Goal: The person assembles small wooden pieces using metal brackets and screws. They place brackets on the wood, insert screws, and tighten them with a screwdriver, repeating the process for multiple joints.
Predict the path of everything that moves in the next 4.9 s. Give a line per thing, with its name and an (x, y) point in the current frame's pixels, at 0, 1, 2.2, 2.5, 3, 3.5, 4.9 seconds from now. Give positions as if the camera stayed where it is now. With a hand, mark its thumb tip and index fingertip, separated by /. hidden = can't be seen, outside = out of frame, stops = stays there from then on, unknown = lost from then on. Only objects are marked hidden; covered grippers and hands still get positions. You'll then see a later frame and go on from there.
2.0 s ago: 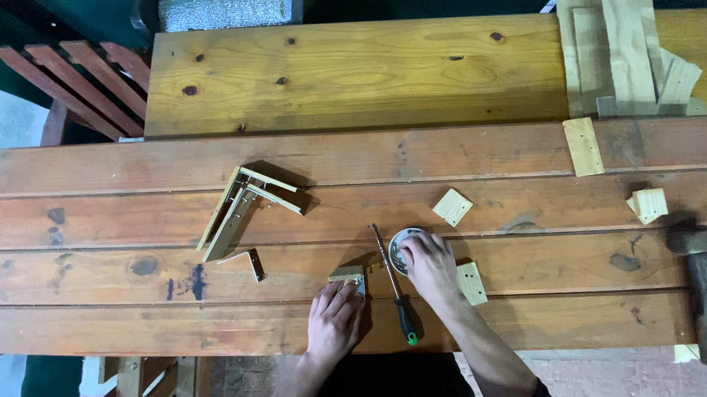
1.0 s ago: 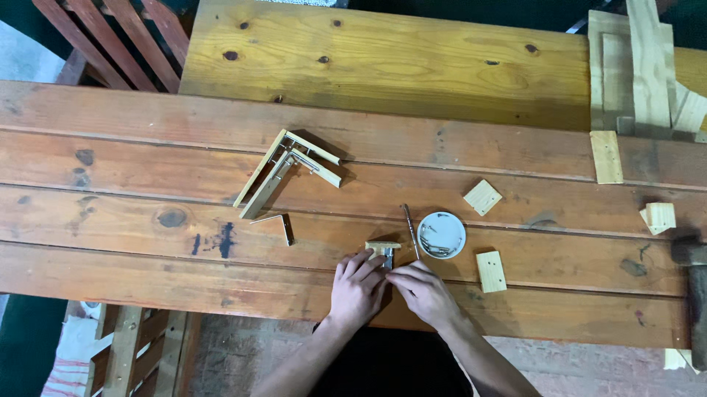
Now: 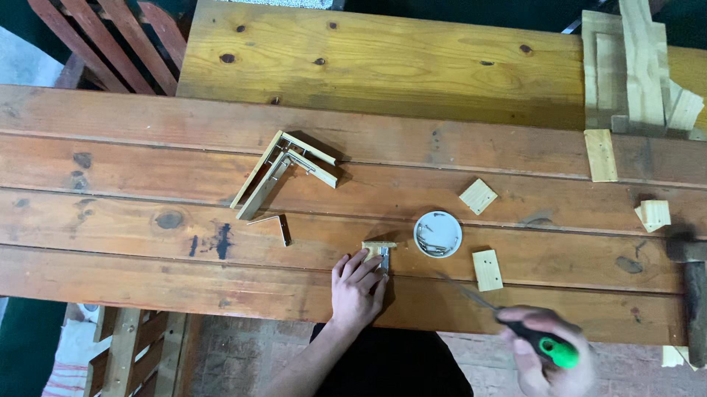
screwdriver with black and green handle: (517, 324) (431, 304) (411, 296) (405, 294) (402, 297) stops
right hand: (519, 329)/(532, 315) (438, 321)/(438, 305) (437, 312)/(419, 298) (416, 321)/(412, 296) (414, 323)/(411, 301) (412, 331)/(407, 305) (419, 305)/(409, 292)

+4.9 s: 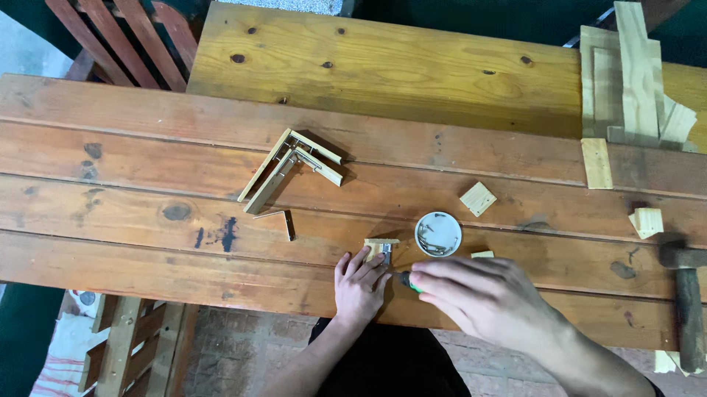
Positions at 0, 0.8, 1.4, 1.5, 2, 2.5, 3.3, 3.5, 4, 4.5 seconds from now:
right hand: (423, 293)/(414, 280) (431, 292)/(408, 275) (411, 297)/(406, 281) (427, 301)/(404, 278) (416, 290)/(427, 281) (417, 300)/(430, 274) (429, 292)/(418, 280) (418, 293)/(423, 271) (410, 293)/(461, 289) (428, 304)/(421, 276)

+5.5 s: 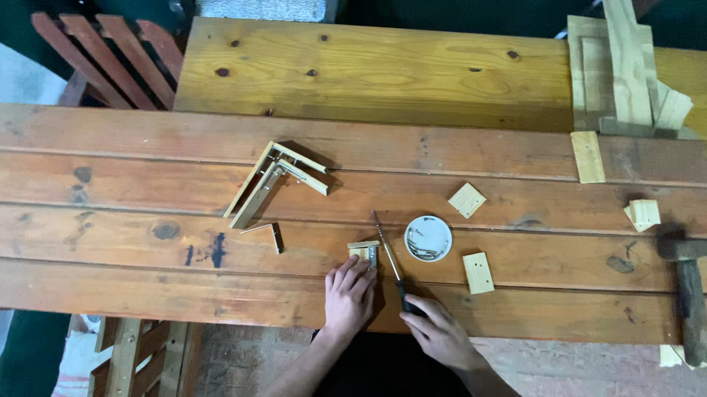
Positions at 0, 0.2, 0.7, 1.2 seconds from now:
right hand: (409, 322)/(403, 314) (401, 320)/(398, 308) (426, 264)/(422, 262) (426, 243)/(422, 224)

